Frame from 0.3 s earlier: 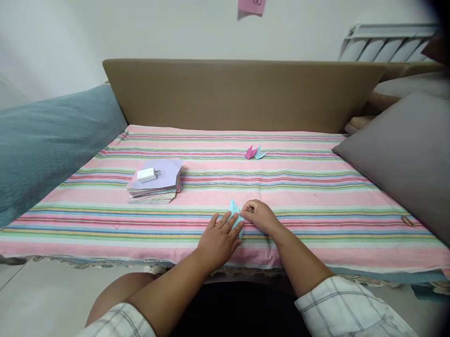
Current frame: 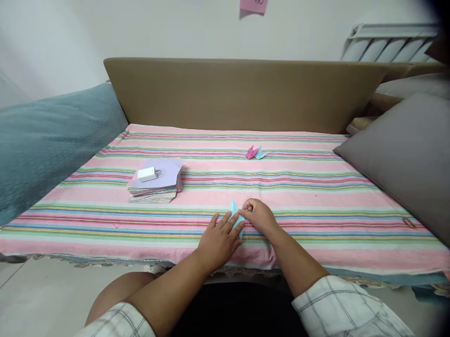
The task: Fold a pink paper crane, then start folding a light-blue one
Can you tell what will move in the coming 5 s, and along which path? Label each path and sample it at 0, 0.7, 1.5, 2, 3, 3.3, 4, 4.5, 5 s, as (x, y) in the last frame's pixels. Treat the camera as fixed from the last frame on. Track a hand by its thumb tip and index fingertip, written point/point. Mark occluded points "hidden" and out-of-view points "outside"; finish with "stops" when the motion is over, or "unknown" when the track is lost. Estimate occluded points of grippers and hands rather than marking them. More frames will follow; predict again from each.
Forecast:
right hand: (240, 210)/(243, 210) (235, 205)/(235, 205) (235, 197)/(238, 201) (233, 207)/(238, 205) (228, 200)/(240, 204) (233, 192)/(241, 201) (231, 204)/(231, 200) (242, 200)/(243, 203) (252, 208)/(252, 209)

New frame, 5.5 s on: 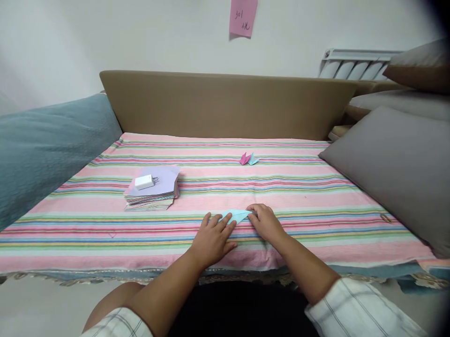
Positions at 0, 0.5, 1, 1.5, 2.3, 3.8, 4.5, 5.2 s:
light-blue origami paper: (236, 215) (232, 215) (231, 215) (235, 216) (236, 216) (236, 216) (231, 217) (225, 218)
left hand: (237, 243)/(237, 222) (236, 247)/(236, 224) (237, 245)/(236, 224) (236, 244)/(236, 223) (236, 246)/(236, 223) (236, 244)/(235, 223) (233, 245)/(239, 219) (228, 252)/(226, 223)
right hand: (250, 214)/(246, 211) (235, 246)/(230, 222) (232, 242)/(232, 216) (235, 233)/(237, 213) (236, 226)/(240, 209) (235, 239)/(237, 216) (219, 239)/(222, 209) (223, 236)/(228, 212)

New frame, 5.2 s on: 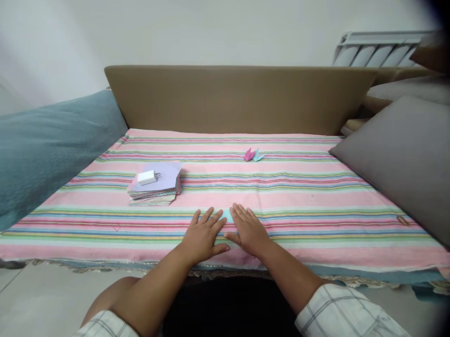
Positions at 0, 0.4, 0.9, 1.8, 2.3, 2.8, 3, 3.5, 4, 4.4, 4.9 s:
left hand: (229, 249)/(228, 220) (220, 249)/(218, 221) (225, 230)/(231, 221) (219, 216)/(220, 211) (219, 216)/(220, 215) (219, 218)/(218, 221) (219, 218)/(217, 221) (221, 224)/(220, 217) (217, 226)/(213, 220) (225, 226)/(233, 208) (217, 228)/(223, 214)
right hand: (224, 233)/(230, 209) (224, 233)/(230, 209) (225, 232)/(230, 209) (235, 213)/(230, 209) (235, 212)/(232, 213) (236, 213)/(234, 215) (236, 213)/(234, 215) (233, 217)/(232, 206) stops

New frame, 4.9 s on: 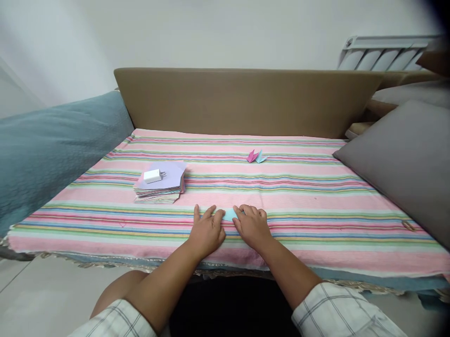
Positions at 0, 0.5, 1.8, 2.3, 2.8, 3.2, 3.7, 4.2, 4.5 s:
light-blue origami paper: (229, 215) (228, 215) (238, 214) stops
left hand: (220, 228)/(226, 214) (213, 225)/(220, 207) (230, 236)/(239, 222) stops
right hand: (234, 218)/(234, 207) (234, 219)/(233, 207) (257, 211)/(248, 204) (231, 231)/(226, 212) (237, 228)/(240, 210) (242, 226)/(249, 207) (242, 219)/(251, 199) (256, 212)/(257, 196) (250, 219)/(241, 211)

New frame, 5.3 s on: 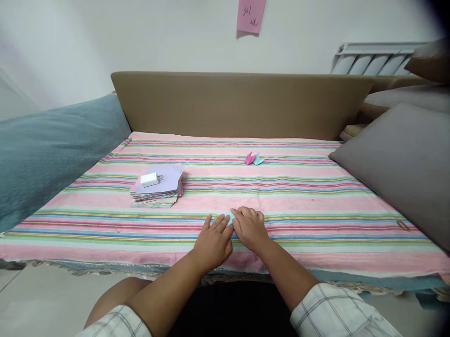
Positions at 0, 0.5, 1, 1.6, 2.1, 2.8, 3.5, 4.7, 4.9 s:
left hand: (230, 240)/(235, 226) (230, 240)/(235, 226) (230, 240)/(236, 225) (229, 239)/(235, 225) (229, 239)/(235, 225) (228, 229)/(232, 215) (222, 234)/(226, 216) (221, 232)/(223, 215) (221, 233)/(221, 218)
right hand: (235, 219)/(231, 210) (236, 220)/(231, 211) (238, 219)/(234, 210) (253, 221)/(255, 208) (235, 231)/(230, 216) (235, 229)/(231, 214) unknown

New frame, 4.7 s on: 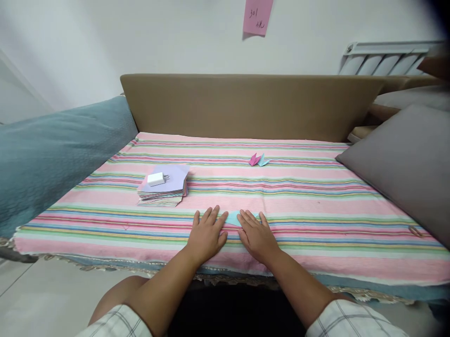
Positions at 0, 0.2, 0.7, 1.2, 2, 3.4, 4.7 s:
left hand: (225, 232)/(227, 216) (225, 233)/(225, 218) (230, 236)/(241, 222) (229, 236)/(239, 222) (230, 238)/(240, 228) (230, 238)/(241, 228) unknown
right hand: (240, 230)/(236, 216) (240, 230)/(236, 216) (243, 225)/(236, 216) (240, 221)/(237, 216) (255, 217)/(249, 210) (248, 226)/(244, 206) (257, 225)/(255, 214)

